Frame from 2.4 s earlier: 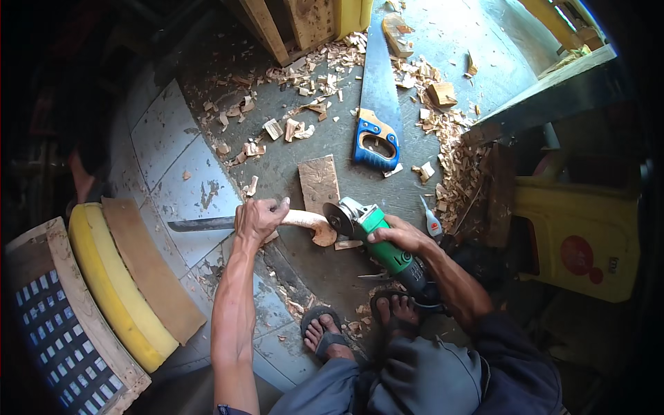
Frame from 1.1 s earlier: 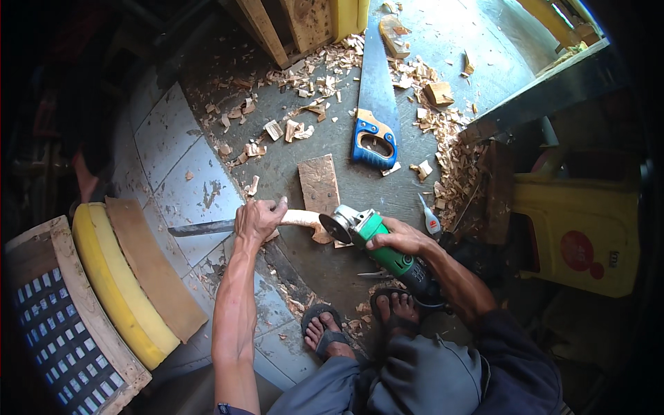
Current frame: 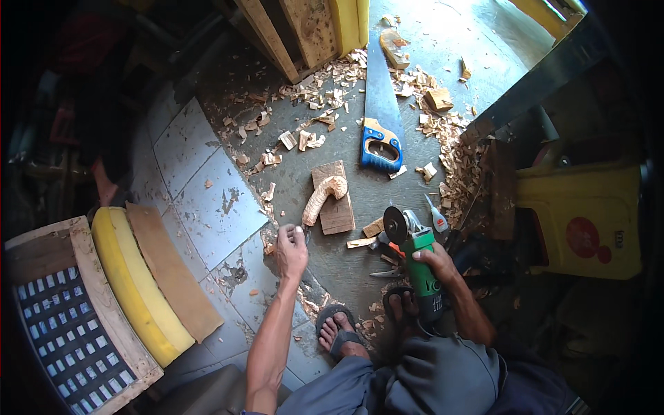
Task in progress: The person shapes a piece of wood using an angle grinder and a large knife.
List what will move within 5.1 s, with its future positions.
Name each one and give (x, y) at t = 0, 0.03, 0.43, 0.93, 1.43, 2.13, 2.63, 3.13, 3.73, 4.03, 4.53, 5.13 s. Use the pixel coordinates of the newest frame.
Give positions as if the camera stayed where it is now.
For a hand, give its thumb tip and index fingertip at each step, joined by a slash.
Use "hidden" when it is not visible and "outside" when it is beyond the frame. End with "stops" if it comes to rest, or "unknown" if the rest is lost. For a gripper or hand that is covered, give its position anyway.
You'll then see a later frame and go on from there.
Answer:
green angle grinder: (420, 267) (418, 267) (415, 266) (397, 242) (376, 215) (381, 207) (377, 209) (390, 219) (387, 232) (386, 236) (384, 233) (393, 226)
large knife with curved wooden handle: (307, 225) (305, 226) (305, 229) (282, 230) (286, 226) (296, 222) (297, 223) (279, 217) (295, 189) (297, 188) stops
left hand: (299, 227)/(291, 228) (300, 233)/(289, 230) (295, 254)/(295, 243) (273, 232)/(266, 241) (280, 230)/(271, 232) (279, 229)/(277, 230) (277, 229)/(276, 231) (272, 212)/(252, 207) (284, 163)/(277, 167) (290, 165)/(284, 167) (295, 165)/(289, 165) (296, 155)/(288, 164)
right hand: (415, 255)/(409, 249) (415, 256)/(408, 251) (412, 255)/(405, 248) (389, 252)/(396, 219) (379, 236)/(387, 187) (391, 230)/(387, 176) (387, 229)/(379, 175) (394, 240)/(397, 191) (375, 238)/(377, 216) (374, 240)/(376, 223) (376, 240)/(378, 217) (385, 232)/(386, 212)

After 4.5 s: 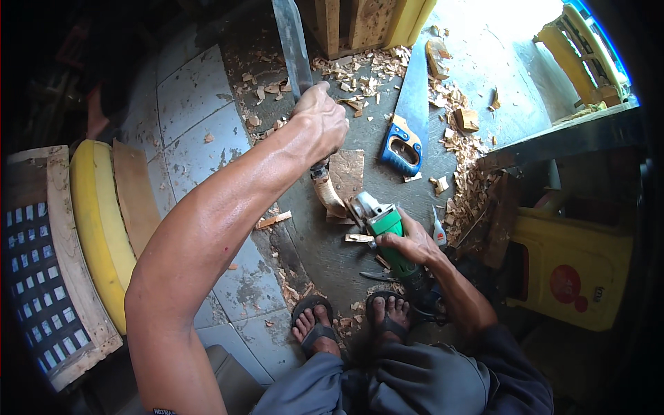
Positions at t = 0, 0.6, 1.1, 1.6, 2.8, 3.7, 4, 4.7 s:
green angle grinder: (389, 233) (400, 229) (389, 235) (389, 237) (382, 254) (383, 255) (381, 255) (373, 256)
large knife with curved wooden handle: (317, 167) (319, 165) (314, 165) (308, 167) (290, 182) (286, 198) (283, 202) (270, 224)
left hand: (320, 141)/(313, 139) (323, 130)/(312, 137) (312, 137)/(305, 137) (304, 147)/(295, 141) (291, 179)/(268, 170) (290, 195)/(264, 191) (287, 200)/(259, 198) (277, 222)/(254, 228)
right hand: (382, 238)/(384, 216) (393, 233)/(394, 213) (380, 241)/(383, 218) (381, 240)/(382, 220) (380, 235)/(375, 232) (381, 233)/(374, 230) (380, 235)/(371, 233) (372, 236)/(364, 237)

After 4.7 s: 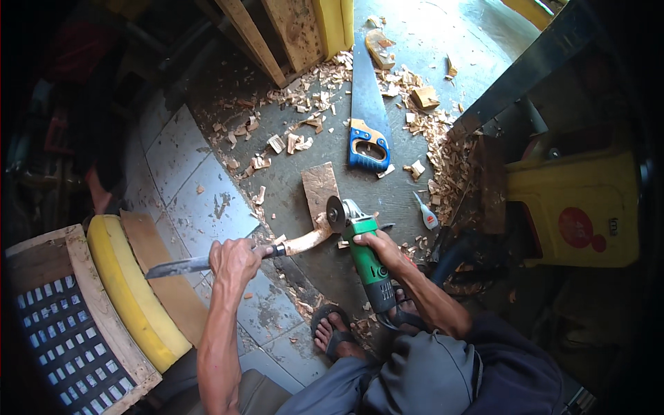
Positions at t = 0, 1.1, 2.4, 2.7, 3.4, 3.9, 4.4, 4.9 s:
large knife with curved wooden handle: (266, 252) (284, 276) (313, 286) (318, 286) (331, 289) (332, 289) (329, 286) (327, 287)
left hand: (271, 249)/(253, 259) (280, 274)/(266, 285) (310, 284)/(306, 298) (316, 283)/(312, 297) (328, 286)/(335, 303) (330, 284)/(338, 301) (328, 282)/(332, 299) (326, 282)/(330, 301)

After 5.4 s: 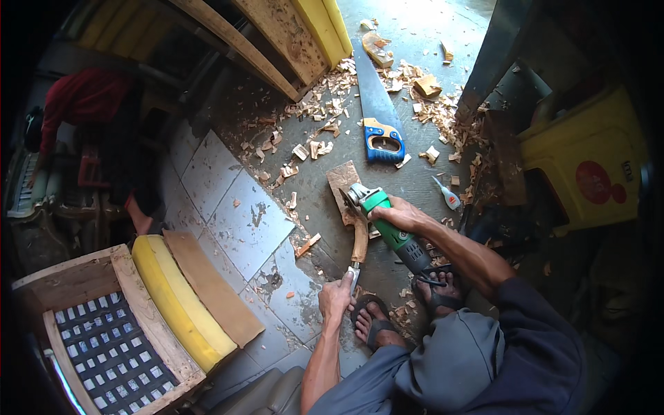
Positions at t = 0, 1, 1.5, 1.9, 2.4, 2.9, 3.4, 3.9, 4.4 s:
green angle grinder: (392, 230) (393, 227) (396, 229) (399, 230) (404, 229) (388, 224) (393, 217) (390, 215) (395, 221)
large knife with curved wooden handle: (353, 276) (353, 276) (358, 277) (359, 277) (334, 277) (321, 266) (314, 261) (312, 253) (317, 253)
left hand: (351, 273)/(353, 291) (351, 273)/(353, 292) (355, 273)/(359, 290) (354, 274)/(359, 294) (331, 270)/(330, 290) (317, 261)/(311, 279) (312, 256)/(302, 271) (310, 251)/(296, 263) (316, 249)/(301, 263)
right hand: (371, 216)/(375, 210) (374, 213)/(377, 213) (376, 216)/(380, 217) (381, 217)/(384, 215) (389, 218)/(394, 204) (394, 242)/(394, 204) (398, 236)/(396, 195) (396, 233)/(392, 191) (404, 238)/(399, 196)

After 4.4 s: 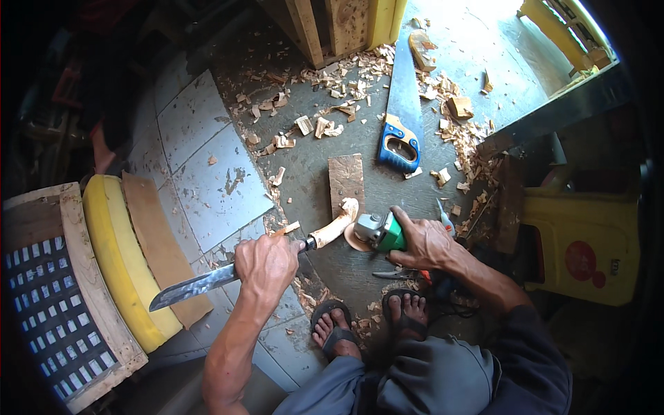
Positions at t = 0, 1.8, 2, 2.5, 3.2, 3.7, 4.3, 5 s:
large knife with curved wooden handle: (301, 247) (295, 256) (297, 255) (295, 259) (300, 267) (304, 274) (284, 251) (296, 250)
left hand: (302, 243)/(279, 253) (296, 253)/(277, 262) (296, 254)/(279, 265) (293, 260)/(279, 270) (300, 267)/(287, 279) (305, 268)/(296, 282) (282, 246)/(264, 263) (299, 249)/(280, 262)
right hand: (397, 255)/(402, 209) (395, 241)/(404, 203) (398, 242)/(407, 207) (393, 243)/(403, 211) (387, 250)/(396, 225) (388, 254)/(393, 224) (387, 246)/(395, 217) (378, 252)/(386, 221)

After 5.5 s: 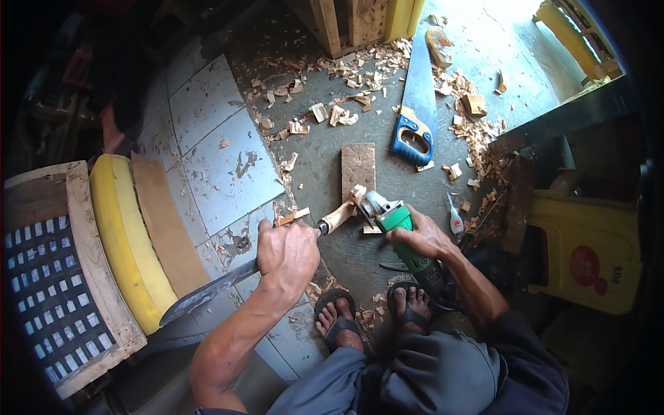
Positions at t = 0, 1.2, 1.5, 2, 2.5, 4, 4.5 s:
green angle grinder: (399, 229) (399, 226) (398, 222) (399, 226) (398, 223) (400, 234) (387, 250)
large knife with curved wooden handle: (319, 229) (325, 222) (320, 220) (299, 199) (304, 196) (307, 196) (313, 207)
left hand: (310, 233)/(301, 247) (318, 231)/(305, 240) (314, 224)/(297, 237) (302, 198)/(275, 195) (302, 192)/(277, 189) (302, 194)/(280, 191) (297, 200)/(289, 204)
right hand: (391, 234)/(395, 213) (391, 230)/(391, 216) (392, 230)/(394, 209) (390, 225)/(389, 210) (390, 226)/(389, 207) (387, 221)/(385, 217) (376, 232)/(372, 230)

